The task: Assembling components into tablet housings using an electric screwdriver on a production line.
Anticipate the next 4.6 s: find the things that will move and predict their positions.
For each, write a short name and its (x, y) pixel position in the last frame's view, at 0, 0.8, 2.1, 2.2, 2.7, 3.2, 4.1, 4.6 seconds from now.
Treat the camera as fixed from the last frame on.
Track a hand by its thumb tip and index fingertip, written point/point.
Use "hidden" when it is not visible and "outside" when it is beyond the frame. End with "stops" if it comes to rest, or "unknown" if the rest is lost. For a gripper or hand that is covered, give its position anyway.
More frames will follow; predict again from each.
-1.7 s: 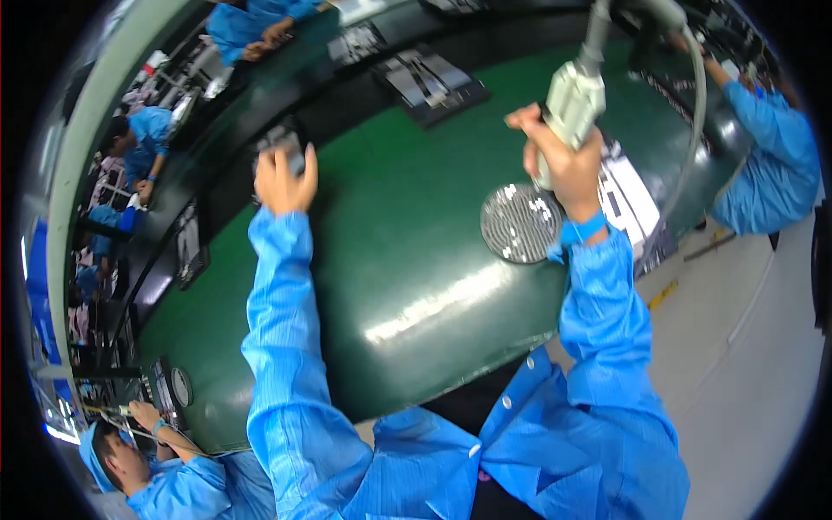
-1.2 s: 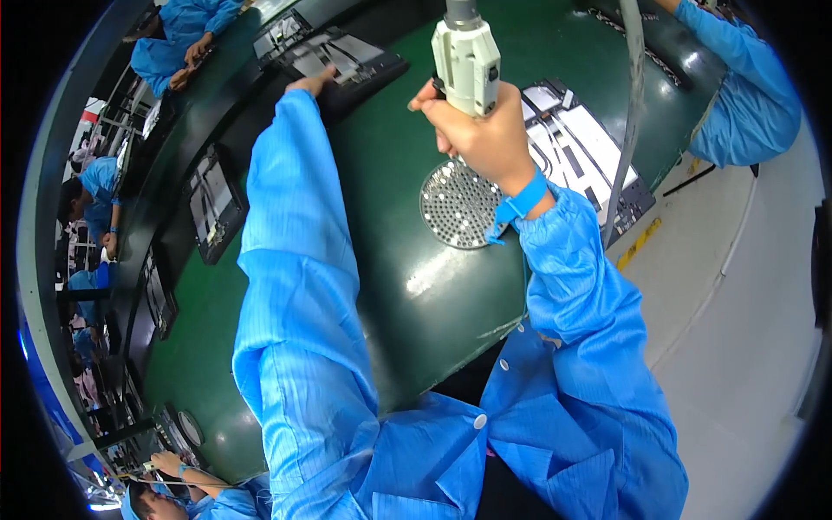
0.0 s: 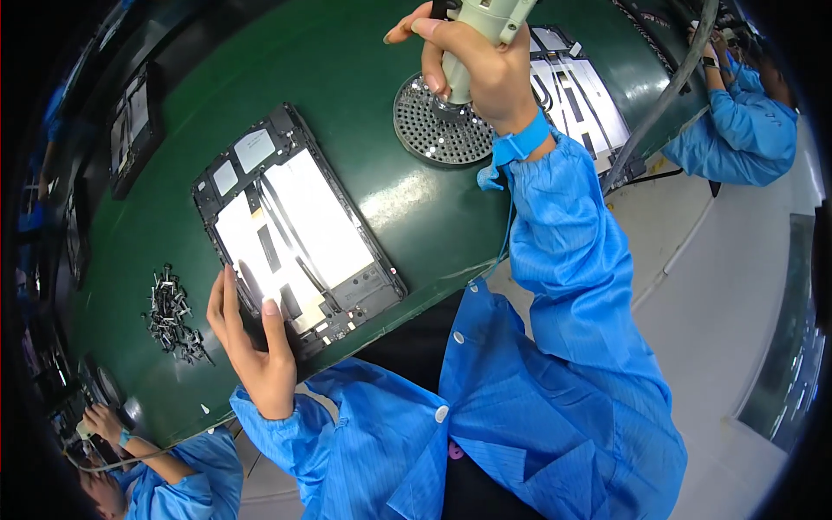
pale green electric screwdriver: (484, 26) (492, 6) (174, 66) (170, 67) (171, 73) (157, 83) (176, 96) (154, 115)
black tablet housing with silver panel: (296, 231) (283, 245) (275, 258) (275, 258) (275, 258) (275, 258) (275, 258) (302, 271)
small black and silver flex component: hidden hidden (110, 295) (118, 290) (115, 278) (175, 190) (215, 171) (238, 189)
left hand: (273, 305)/(227, 273) (346, 349)/(309, 316) (102, 296)/(107, 282) (100, 285)/(107, 271) (116, 298)/(124, 290) (165, 212)/(167, 200) (207, 181)/(208, 171) (226, 201)/(227, 191)
right hand: (424, 20)/(411, 29) (433, 18)/(408, 21) (154, 131)/(152, 131) (151, 137)/(150, 137) (148, 148)/(148, 143) (136, 149)/(136, 149) (145, 127)/(140, 129) (127, 158)/(124, 159)

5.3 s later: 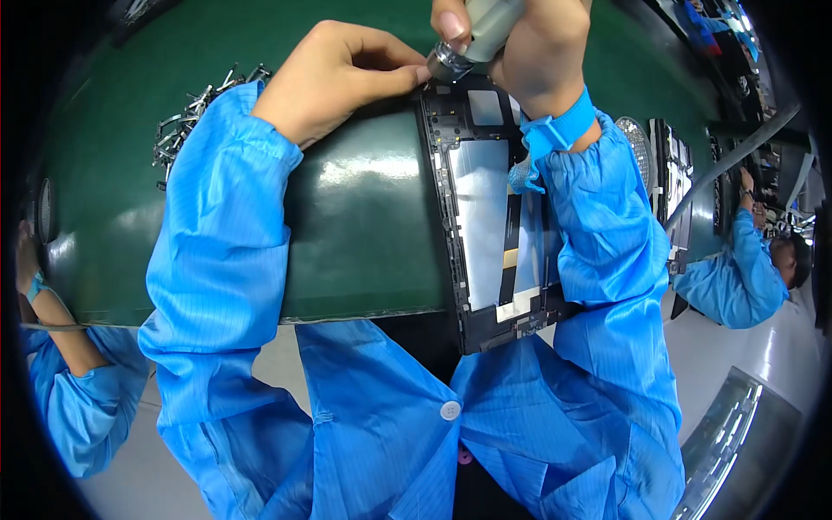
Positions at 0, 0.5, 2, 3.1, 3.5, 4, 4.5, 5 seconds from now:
pale green electric screwdriver: (491, 18) (494, 35) (476, 14) (675, 41) (666, 33) (636, 23) (651, 17) (654, 34)
black tablet housing with silver panel: (501, 211) (501, 212) (505, 215) (536, 220) stops
small black and silver flex component: (430, 79) (435, 81) (423, 82) (433, 58) hidden hidden hidden hidden
left hand: (420, 79)/(423, 71) (412, 78)/(416, 71) (416, 80)/(418, 74) (450, 35)/(446, 34) (458, 49)/(452, 39) (466, 51)/(465, 42) (423, 3)/outside (264, 147)/(232, 88)
right hand: outside outside outside (623, 11)/(603, 3) (604, 8)/(584, 1) (575, 4)/(558, 2) (573, 2)/outside (588, 8)/outside

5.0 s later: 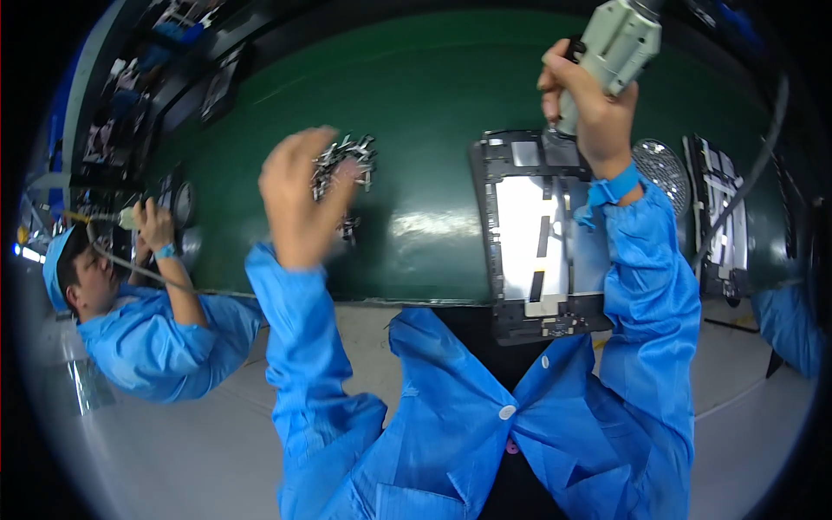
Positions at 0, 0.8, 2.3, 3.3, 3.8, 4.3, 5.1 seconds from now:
pale green electric screwdriver: (611, 52) (639, 53) (761, 119) (746, 129) (721, 110) (757, 173) (814, 280)
black tablet housing with silver panel: (546, 234) (558, 239) (455, 24) (323, 34) stops
black tablet housing with taped cables: (719, 218) (719, 218) (719, 218) (719, 218) (719, 218) (712, 203) (745, 200)
left hand: (367, 189)/(343, 151) (523, 303)/(472, 224) (449, 68)/(427, 45) (303, 159)/(295, 153) (296, 129)/(293, 117) (680, 144)/(663, 126) (734, 99)/(714, 82)
right hand: (550, 57)/(544, 53) (589, 47)/(579, 49) (731, 98)/(723, 83) (707, 115)/(697, 107) (688, 113)/(681, 112) (751, 201)/(750, 190) (794, 255)/(793, 247)

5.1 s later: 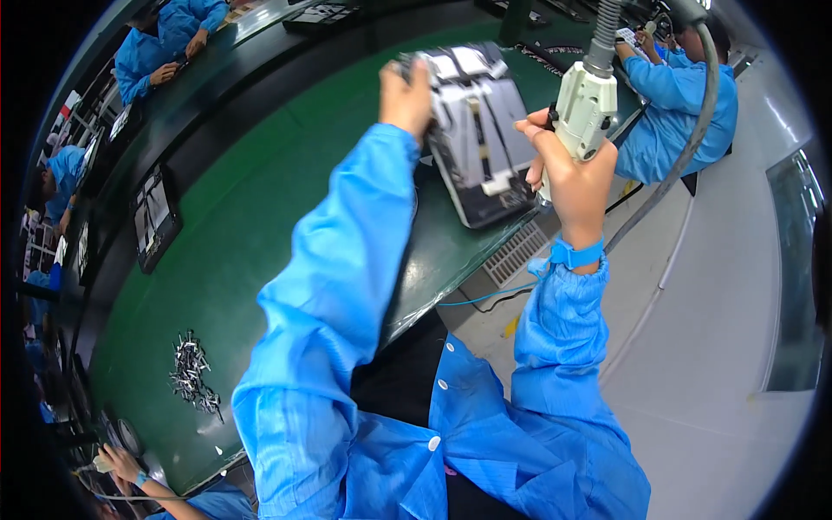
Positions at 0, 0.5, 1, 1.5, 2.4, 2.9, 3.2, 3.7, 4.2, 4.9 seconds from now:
pale green electric screwdriver: (584, 114) (397, 92) (362, 98) (352, 106) (346, 119) (348, 119) (323, 146) (321, 149) (318, 153) (185, 240)
black tablet housing with taped cables: (476, 133) (227, 290) (263, 320) (271, 322) (289, 335) stops
left hand: (410, 64)/(394, 65) (156, 258)/(155, 245) (222, 284)/(202, 274) (227, 291)/(193, 294) (214, 282)/(215, 272) (225, 285)/(226, 278) (214, 293)/(217, 284) (213, 297)/(216, 288) (216, 299)/(222, 288) (227, 318)/(213, 295)
right hand: (532, 128)/(529, 120) (359, 132)/(363, 134) (322, 133)/(317, 133) (313, 131)/(309, 134) (315, 142)/(308, 143) (319, 141)/(310, 146) (286, 157)/(285, 165) (288, 152)/(287, 162) (284, 156)/(281, 168) (153, 226)/(155, 240)

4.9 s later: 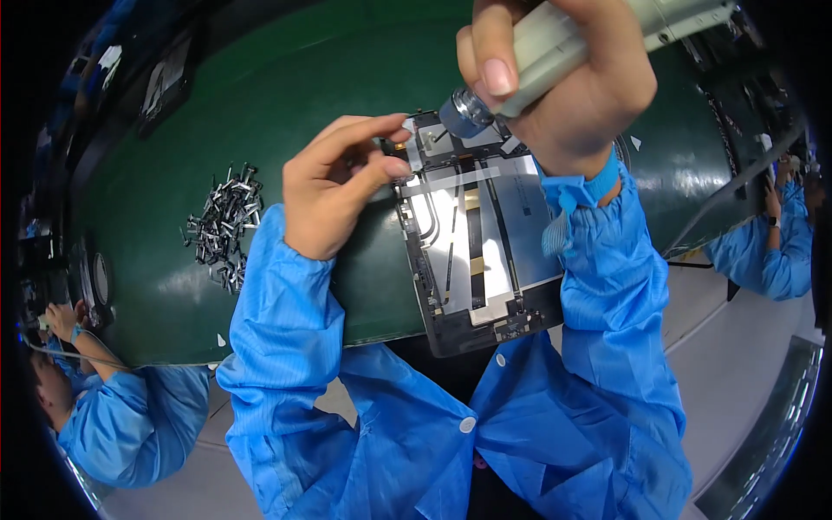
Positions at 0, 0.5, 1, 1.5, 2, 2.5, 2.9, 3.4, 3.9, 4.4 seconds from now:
pale green electric screwdriver: (591, 36) (604, 42) (613, 51) (606, 56) (599, 77) (601, 80) (604, 78) (617, 73) (448, 30) (403, 63)
left hand: (401, 162)/(400, 119) (430, 172)/(435, 141) (422, 174)/(435, 147) (416, 174)/(436, 154) (406, 177)/(423, 158) (415, 185)/(415, 153) (415, 180)/(414, 159) (414, 186)/(413, 164) (385, 115)/(391, 118) (388, 118)/(399, 116)
right hand: outside outside outside outside outside outside outside outside/(441, 5) outside (363, 0)/(347, 20)

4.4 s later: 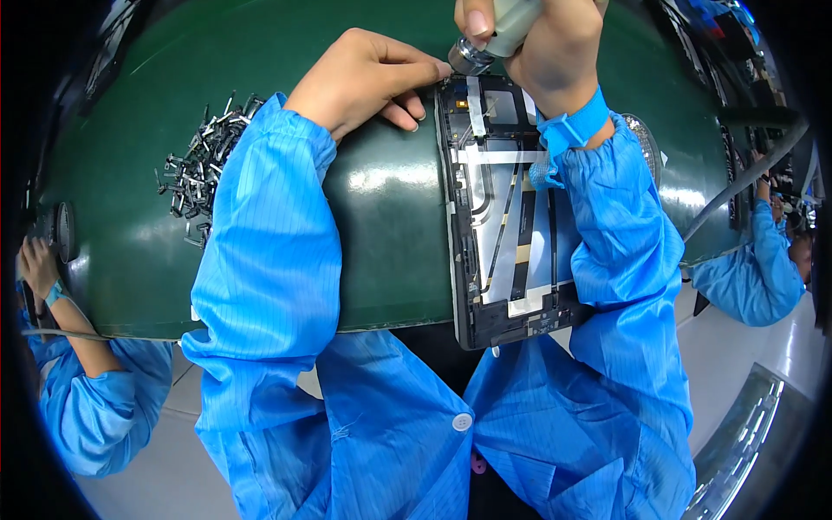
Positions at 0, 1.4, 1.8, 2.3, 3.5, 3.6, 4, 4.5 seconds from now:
pale green electric screwdriver: (514, 16) (483, 41) (480, 25) outside (679, 61) (724, 69) (728, 73) (733, 124)
black tablet housing with taped cables: (515, 211) (515, 211) (515, 211) (515, 211) (515, 211) (509, 204) outside outside
left hand: (440, 72)/(446, 73) (439, 66)/(435, 70) (439, 72)/(438, 76) (413, 67)/(412, 78) (494, 307)/(498, 223) (494, 324)/(499, 249) (414, 67)/(384, 8) outside
right hand: outside outside outside outside outside (707, 21)/outside (698, 53)/(687, 32) (709, 100)/(699, 86)

